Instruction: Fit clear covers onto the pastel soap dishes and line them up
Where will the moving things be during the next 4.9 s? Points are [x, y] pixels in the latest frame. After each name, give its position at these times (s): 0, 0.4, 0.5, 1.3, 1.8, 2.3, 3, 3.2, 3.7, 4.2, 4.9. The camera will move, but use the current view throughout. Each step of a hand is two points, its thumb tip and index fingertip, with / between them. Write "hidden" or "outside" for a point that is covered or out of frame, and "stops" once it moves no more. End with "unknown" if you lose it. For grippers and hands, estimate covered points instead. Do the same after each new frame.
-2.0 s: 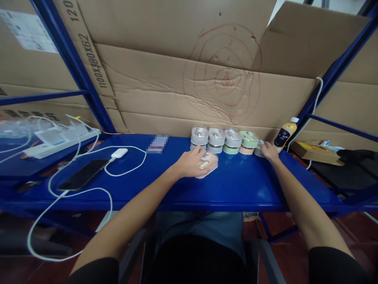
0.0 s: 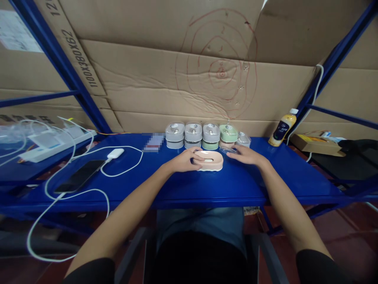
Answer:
pink soap dish: [209, 160] [204, 155] [202, 153] [207, 162] [212, 163] [214, 163] [217, 166] [239, 167] [263, 145] [256, 141] [257, 141]
green soap dish: [229, 133] [229, 133] [229, 133] [229, 133] [229, 133] [229, 133] [229, 133] [229, 133] [229, 133] [229, 133] [232, 140]
clear soap dish cover: [230, 149] [232, 155] [232, 156] [232, 156] [224, 153] [215, 158] [219, 162] [240, 164] [264, 142] [255, 138] [256, 138]
clear soap dish cover: [229, 130] [229, 130] [229, 130] [229, 130] [229, 130] [229, 130] [229, 130] [229, 130] [229, 130] [229, 130] [233, 137]
left hand: [200, 168]/[206, 162] [198, 157]/[200, 156] [196, 155]/[197, 154] [202, 168]/[203, 158] [208, 173]/[208, 151] [210, 174]/[207, 142] [208, 178]/[208, 148] [209, 175]/[208, 150] [208, 172]/[209, 154] [208, 171]/[208, 153] [209, 165]/[207, 149]
right hand: [226, 155]/[226, 149] [231, 166]/[229, 151] [231, 167]/[228, 151] [231, 167]/[229, 150] [221, 163]/[219, 147] [213, 170]/[210, 150] [222, 178]/[215, 152] [241, 178]/[239, 154] [260, 139]/[271, 140] [256, 134]/[264, 133] [237, 150]/[233, 133]

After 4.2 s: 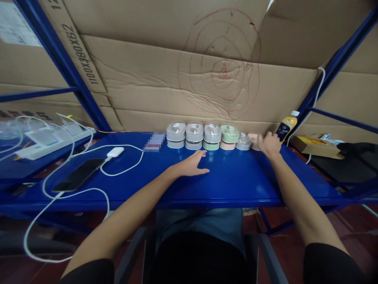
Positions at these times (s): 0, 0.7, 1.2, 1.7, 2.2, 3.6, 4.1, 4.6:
green soap dish: [230, 134] [234, 141] [215, 166] [209, 162] [210, 160] [196, 151] [211, 162] [214, 164]
clear soap dish cover: [230, 131] [234, 138] [215, 162] [211, 159] [235, 151] [235, 154] [237, 153] [232, 148]
left hand: [209, 172]/[208, 153] [210, 166]/[208, 149] [207, 176]/[210, 152] [207, 175]/[209, 149] [206, 166]/[207, 160] [191, 157]/[192, 154] [206, 170]/[208, 161] [207, 175]/[209, 149]
right hand: [257, 135]/[264, 135] [238, 151]/[234, 134] [221, 180]/[217, 159] [209, 169]/[207, 149] [230, 157]/[231, 148] [230, 161]/[230, 152] [229, 160]/[231, 151] [225, 159]/[225, 145]

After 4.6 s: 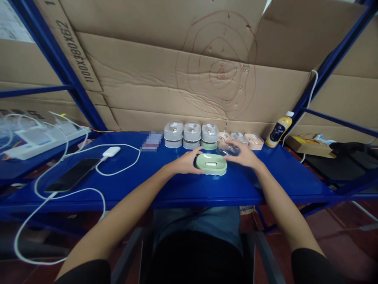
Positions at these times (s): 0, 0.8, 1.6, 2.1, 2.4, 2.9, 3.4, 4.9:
green soap dish: [211, 163] [213, 163] [256, 127] [254, 134] [258, 134] stops
pink soap dish: [224, 140] [224, 140] [224, 140] [224, 140] [226, 140] [231, 160] [212, 163] [209, 160]
clear soap dish cover: [229, 148] [212, 160] [257, 125] [255, 131] stops
clear soap dish cover: [224, 136] [224, 136] [224, 136] [224, 136] [225, 137] [229, 154] [212, 161] [230, 154]
left hand: [205, 175]/[207, 149] [206, 174]/[206, 147] [203, 159]/[201, 148] [202, 158]/[199, 145] [202, 158]/[199, 145] [202, 159]/[200, 146] [206, 178]/[208, 149] [204, 167]/[206, 157]
right hand: [222, 158]/[222, 145] [213, 178]/[206, 152] [250, 133]/[264, 124] [248, 135]/[265, 128] [220, 147]/[223, 135] [219, 151]/[229, 142] [211, 177]/[205, 151] [228, 165]/[227, 150]

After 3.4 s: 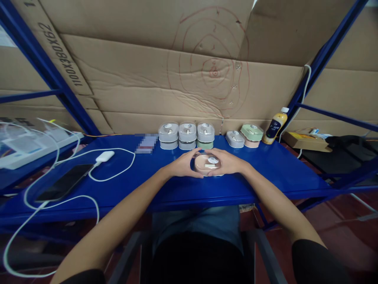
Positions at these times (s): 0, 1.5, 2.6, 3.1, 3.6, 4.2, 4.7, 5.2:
pink soap dish: [252, 144] [252, 144] [252, 144] [252, 144] [252, 144] [252, 144] [252, 144] [244, 143]
green soap dish: [252, 133] [252, 133] [252, 133] [252, 133] [252, 133] [252, 133] [252, 133] [244, 131]
pink soap dish: [206, 164] [204, 161] [205, 162] [236, 129] [234, 133] [236, 132] [236, 132] [230, 132]
grey soap dish: [235, 140] [235, 140] [235, 140] [235, 140] [235, 140] [235, 140] [235, 140] [226, 143]
clear soap dish cover: [207, 161] [227, 153] [206, 159] [237, 126] [234, 129] [236, 129] [236, 129] [230, 129]
left hand: [203, 179]/[204, 149] [200, 168]/[203, 158] [202, 173]/[201, 150] [198, 155]/[194, 142] [198, 158]/[196, 147] [198, 159]/[197, 149] [198, 160]/[197, 152] [198, 159]/[197, 153]
right hand: [208, 177]/[201, 151] [226, 164]/[225, 149] [210, 175]/[202, 151] [234, 134]/[244, 125] [229, 133]/[239, 129] [243, 126]/[253, 124] unknown

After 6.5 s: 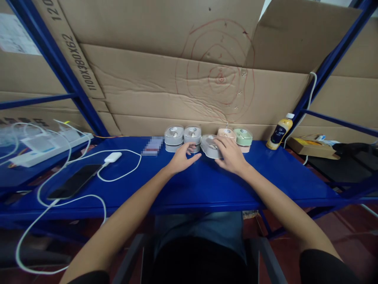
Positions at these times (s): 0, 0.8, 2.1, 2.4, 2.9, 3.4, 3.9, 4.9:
grey soap dish: [211, 147] [207, 166] [200, 155] [208, 164] [212, 165] [211, 166] [252, 167] [254, 145]
clear soap dish cover: [211, 143] [207, 162] [230, 159] [231, 153] [213, 161] [211, 163] [252, 163] [254, 142]
left hand: [200, 157]/[197, 146] [208, 183]/[205, 149] [199, 163]/[196, 158] [206, 173]/[205, 161] [211, 178]/[206, 147] [211, 180]/[205, 147] [208, 174]/[206, 153] [207, 174]/[206, 157]
right hand: [216, 158]/[209, 141] [204, 179]/[200, 155] [229, 170]/[225, 153] [226, 161]/[227, 149] [211, 175]/[206, 152] [209, 177]/[203, 155] [248, 173]/[252, 155] [257, 140]/[259, 141]

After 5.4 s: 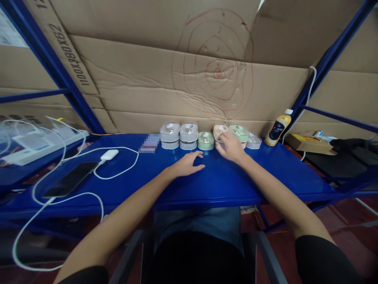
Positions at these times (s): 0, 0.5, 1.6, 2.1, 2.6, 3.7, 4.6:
green soap dish: [206, 141] [205, 151] [204, 162] [200, 150] [202, 155] [211, 163] [210, 160]
clear soap dish cover: [206, 138] [205, 147] [224, 149] [226, 154] [228, 151] [212, 158] [210, 157]
left hand: [205, 166]/[205, 155] [196, 151]/[194, 155] [203, 173]/[205, 155] [198, 154]/[197, 156] [200, 160]/[198, 160] [205, 176]/[204, 141] [206, 172]/[201, 139]
right hand: [217, 143]/[215, 139] [199, 158]/[201, 151] [218, 159]/[217, 145] [225, 163]/[223, 148] [225, 160]/[224, 147] [210, 173]/[204, 152] [214, 174]/[208, 149]

